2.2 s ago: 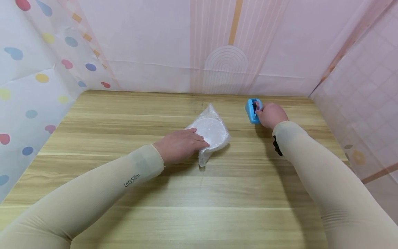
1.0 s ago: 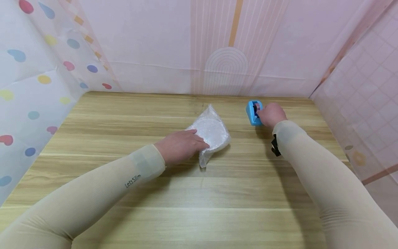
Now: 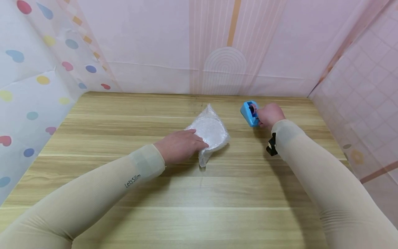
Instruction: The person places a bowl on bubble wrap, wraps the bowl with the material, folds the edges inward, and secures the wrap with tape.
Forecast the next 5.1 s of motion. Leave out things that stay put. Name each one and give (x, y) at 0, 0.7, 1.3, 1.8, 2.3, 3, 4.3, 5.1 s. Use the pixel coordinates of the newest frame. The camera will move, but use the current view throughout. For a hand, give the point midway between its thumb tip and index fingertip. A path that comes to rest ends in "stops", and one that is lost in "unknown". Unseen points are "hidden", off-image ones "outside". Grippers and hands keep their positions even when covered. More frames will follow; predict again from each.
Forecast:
right hand: (249, 114) (246, 115) (248, 115) (249, 116) (249, 118) (255, 114) (260, 120) (251, 120)

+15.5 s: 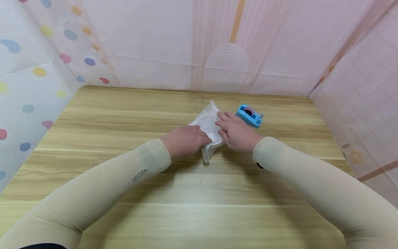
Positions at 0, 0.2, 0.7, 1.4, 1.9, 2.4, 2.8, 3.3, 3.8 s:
left hand: (194, 144) (195, 143) (198, 145) (203, 145) (204, 145) (204, 146) (204, 145) (203, 144) (199, 141)
right hand: (207, 128) (208, 128) (210, 129) (213, 134) stops

